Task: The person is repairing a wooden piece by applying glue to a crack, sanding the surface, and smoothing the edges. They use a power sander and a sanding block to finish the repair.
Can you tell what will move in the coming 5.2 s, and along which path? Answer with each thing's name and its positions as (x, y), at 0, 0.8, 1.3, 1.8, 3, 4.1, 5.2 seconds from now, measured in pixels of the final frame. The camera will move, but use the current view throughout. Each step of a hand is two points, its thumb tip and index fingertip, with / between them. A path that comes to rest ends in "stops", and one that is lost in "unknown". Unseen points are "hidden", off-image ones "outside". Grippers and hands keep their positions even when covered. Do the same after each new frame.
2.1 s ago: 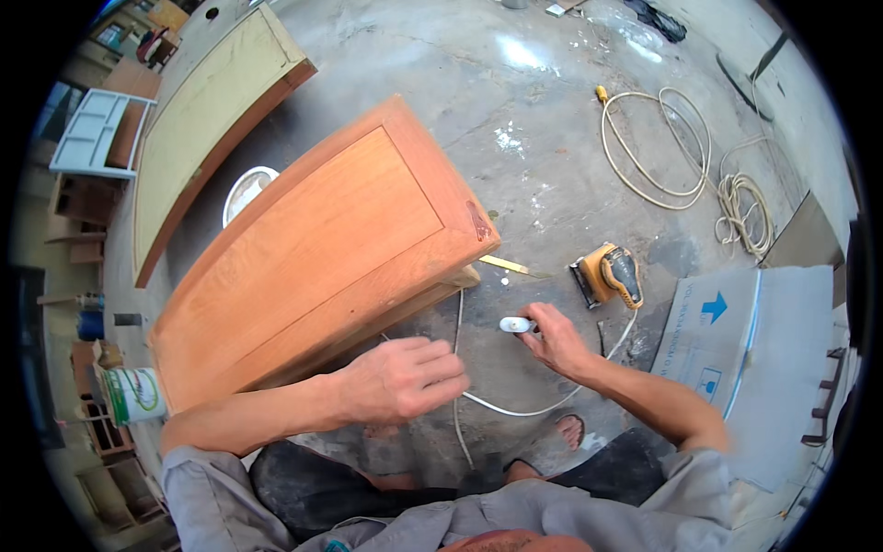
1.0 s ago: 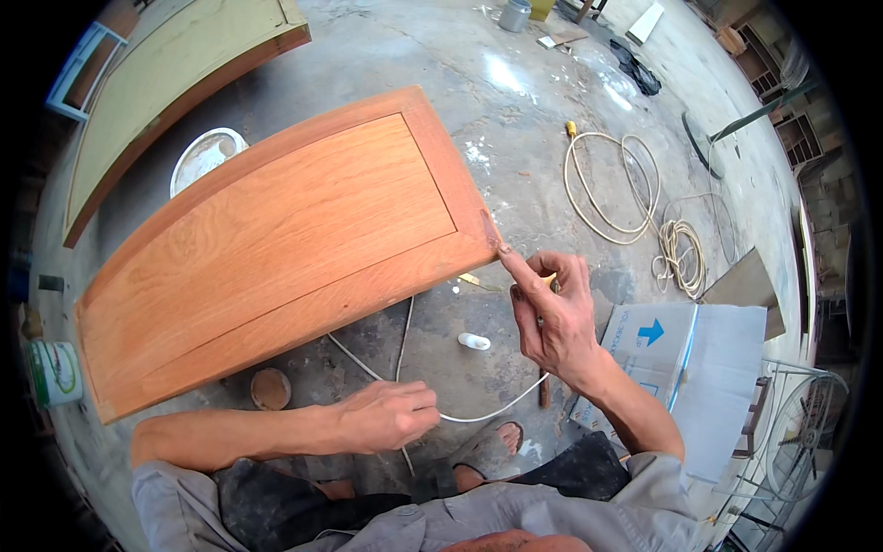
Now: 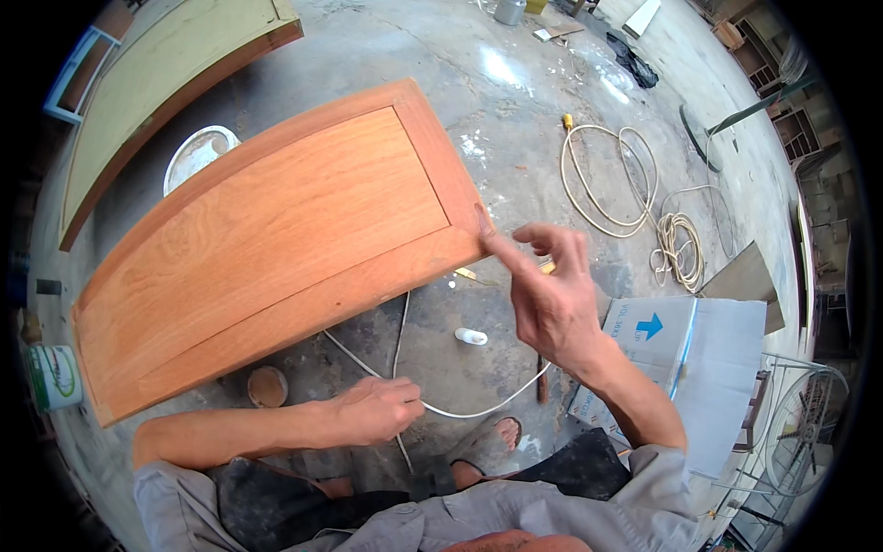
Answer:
wooden furniture piece: (280, 240) (280, 240) (298, 256) (297, 266) (320, 275) stops
yellow scraper blade: (468, 273) (452, 279) (499, 300) (538, 318) (480, 287) (481, 293) (479, 284)
left hand: (406, 421)/(402, 418) (271, 143)/(296, 117) (359, 94)/(339, 125) (379, 103)/(362, 134) (384, 94)/(369, 124) stops
right hand: (527, 281)/(494, 245) (459, 280)/(462, 274) (489, 297)/(497, 291) (535, 338)/(531, 321) (452, 334)/(483, 280) (456, 345)/(482, 280) (467, 340)/(485, 263)

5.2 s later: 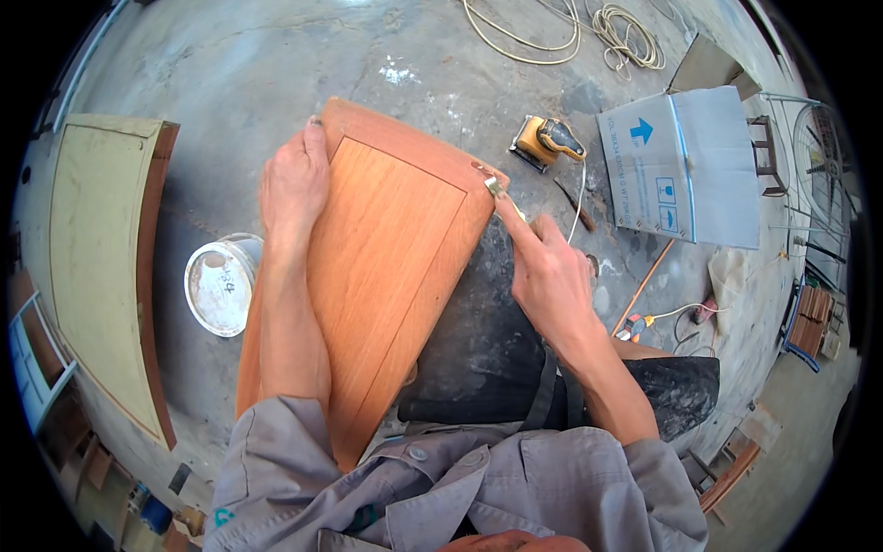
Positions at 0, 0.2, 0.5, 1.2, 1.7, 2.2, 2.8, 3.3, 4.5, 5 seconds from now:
wooden furniture piece: (373, 266) (374, 265) (374, 264) (371, 268) (372, 267) (374, 265) (371, 266) (365, 274) (369, 296) (367, 291)
yellow scraper blade: (502, 197) (493, 188) (493, 184) (503, 201) (506, 197) (502, 196) (516, 261) stops
yellow and black power sander: (546, 142) (546, 142) (546, 142) (546, 142) (546, 142) (546, 142) (546, 142) (538, 144) (491, 194) (485, 192)
left hand: (315, 120)/(316, 144) (315, 119)/(316, 144) (315, 119)/(317, 144) (314, 119)/(316, 145) (313, 119)/(316, 144) (314, 120)/(315, 146) (311, 121)/(315, 151) (316, 120)/(320, 153) (329, 115)/(338, 150) (330, 116)/(335, 152)
right hand: (525, 250)/(504, 194) (513, 234)/(490, 181) (513, 230)/(490, 179) (521, 257)/(509, 206) (524, 254)/(512, 201) (520, 248)/(507, 197) (559, 241)/(568, 210) (560, 153)/(542, 118) (545, 206)/(521, 127) (522, 209)/(507, 140)

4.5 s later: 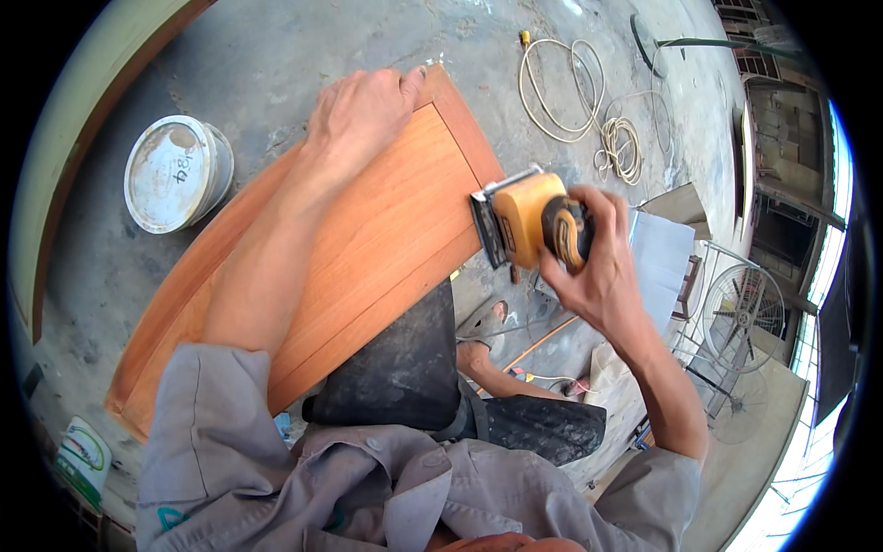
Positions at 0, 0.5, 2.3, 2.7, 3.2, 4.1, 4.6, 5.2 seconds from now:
wooden furniture piece: (338, 255) (340, 249) (343, 244) stops
yellow and black power sander: (528, 221) (546, 216) (586, 232) (593, 220) (612, 226) (620, 264) (604, 232) (609, 226)
right hand: (553, 249)/(578, 189) (532, 242)/(556, 189) (538, 254)/(557, 211) (533, 242)/(554, 200) (533, 256)/(550, 216) (546, 273)/(566, 235) (542, 249)/(560, 211) (543, 250)/(562, 211)

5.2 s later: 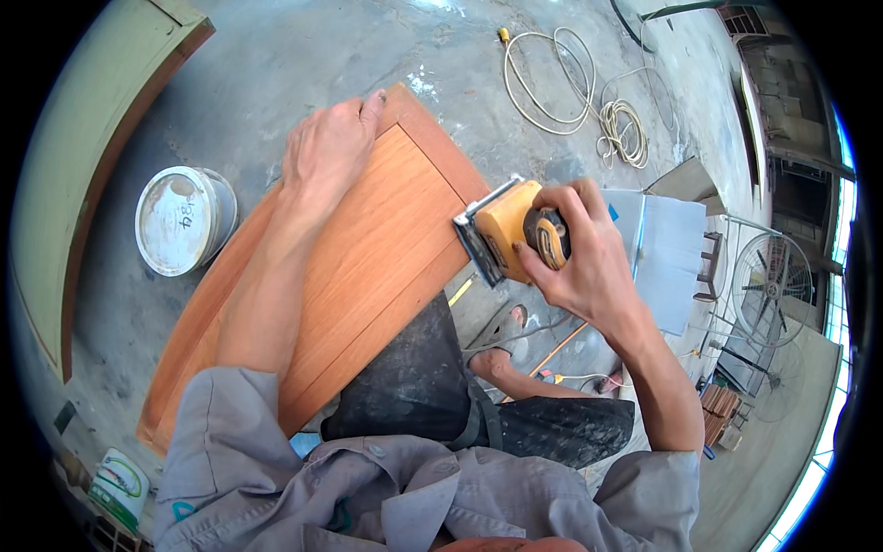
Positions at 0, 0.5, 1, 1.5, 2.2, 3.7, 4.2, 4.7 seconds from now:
wooden furniture piece: (342, 266) (337, 269) (337, 270) (319, 270) (326, 267) (281, 238) (268, 291) (270, 288)
yellow and black power sander: (510, 230) (509, 250) (430, 124) (503, 202) (492, 213) (487, 220) (497, 243) (497, 243)
left hand: (377, 97)/(354, 129) (372, 98)/(348, 130) (348, 80)/(340, 109) (348, 98)/(331, 103) (342, 98)/(326, 80) (324, 65)/(311, 68) (148, 465)/(151, 446) (167, 439)/(178, 399)
right hand: (529, 251)/(542, 208) (527, 270)/(538, 229) (454, 115)/(448, 59) (522, 194)/(536, 151) (515, 214)/(520, 170) (485, 212)/(490, 195) (389, 310)/(361, 309) (447, 154)/(415, 162)

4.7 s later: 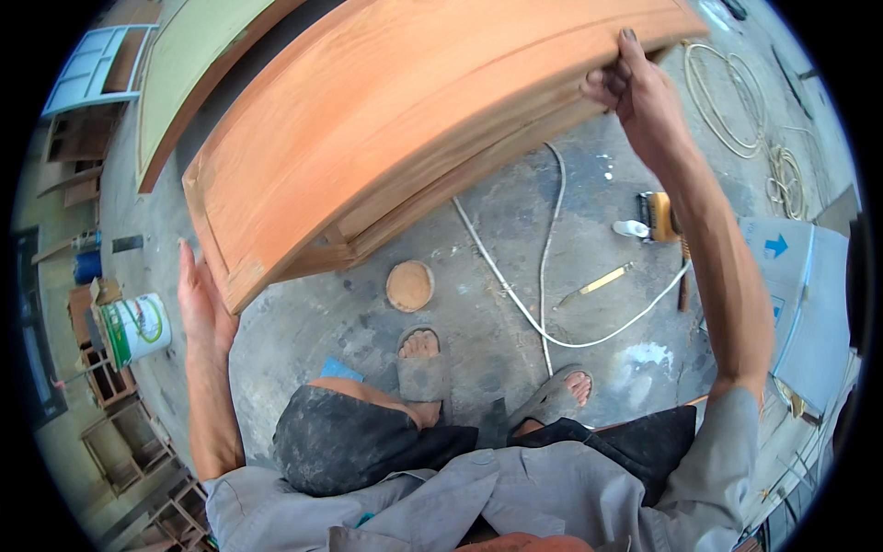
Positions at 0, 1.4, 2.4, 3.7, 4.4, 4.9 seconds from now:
wooden furniture piece: (393, 97) (463, 46) (502, 85) (496, 80) (481, 105) (460, 111)
yellow and black power sander: (658, 217) (658, 217) (666, 209) (647, 98) (638, 121) (632, 120)
left hand: (183, 243)/(228, 225) (250, 125)/(282, 120) (323, 32)/(313, 22) (342, 31)/(326, 84) (325, 53)/(322, 86) (310, 54)/(300, 72)
right hand: (630, 39)/(596, 50) (535, 244)/(531, 225) (672, 218)/(685, 179) (639, 83)/(643, 48) (624, 90)/(634, 76) (617, 88)/(622, 70)

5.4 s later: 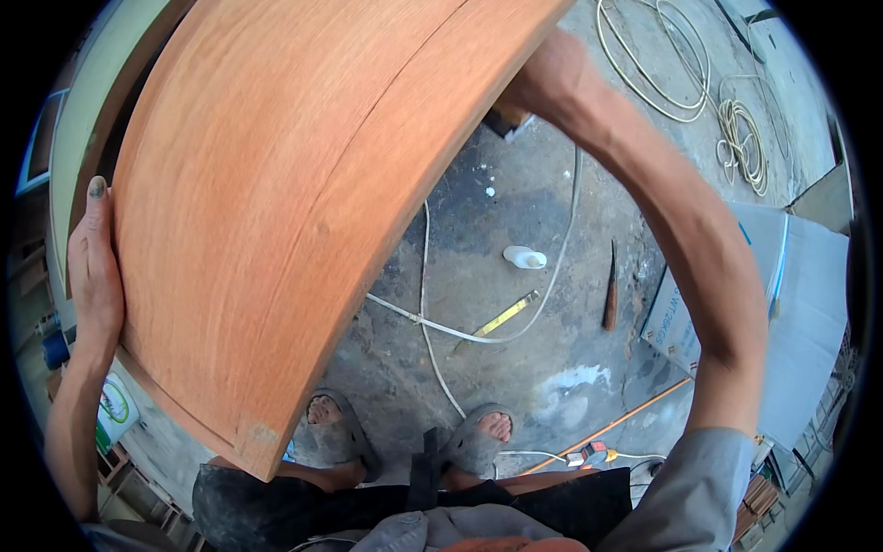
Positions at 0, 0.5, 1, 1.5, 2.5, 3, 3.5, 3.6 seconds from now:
wooden furniture piece: (283, 166) (277, 216) (253, 254) (246, 261) (243, 263) (242, 255) (243, 237) (240, 237)
yellow and black power sander: (509, 117) (457, 216) hidden hidden hidden hidden (357, 289) (362, 301)
left hand: (110, 191)/(134, 202) (107, 180)/(130, 179) (108, 165)/(154, 169) (106, 174)/(149, 177) (108, 171)/(137, 157) (99, 178)/(127, 162) (106, 148)/(124, 143) (107, 152)/(130, 146)
right hand: (490, 75)/(493, 48) (445, 169)/(446, 142) (363, 305)/(343, 279) (361, 312)/(341, 282) (361, 308)/(334, 278) (334, 283)/(317, 265) (361, 308)/(330, 278) (385, 326)/(355, 291)

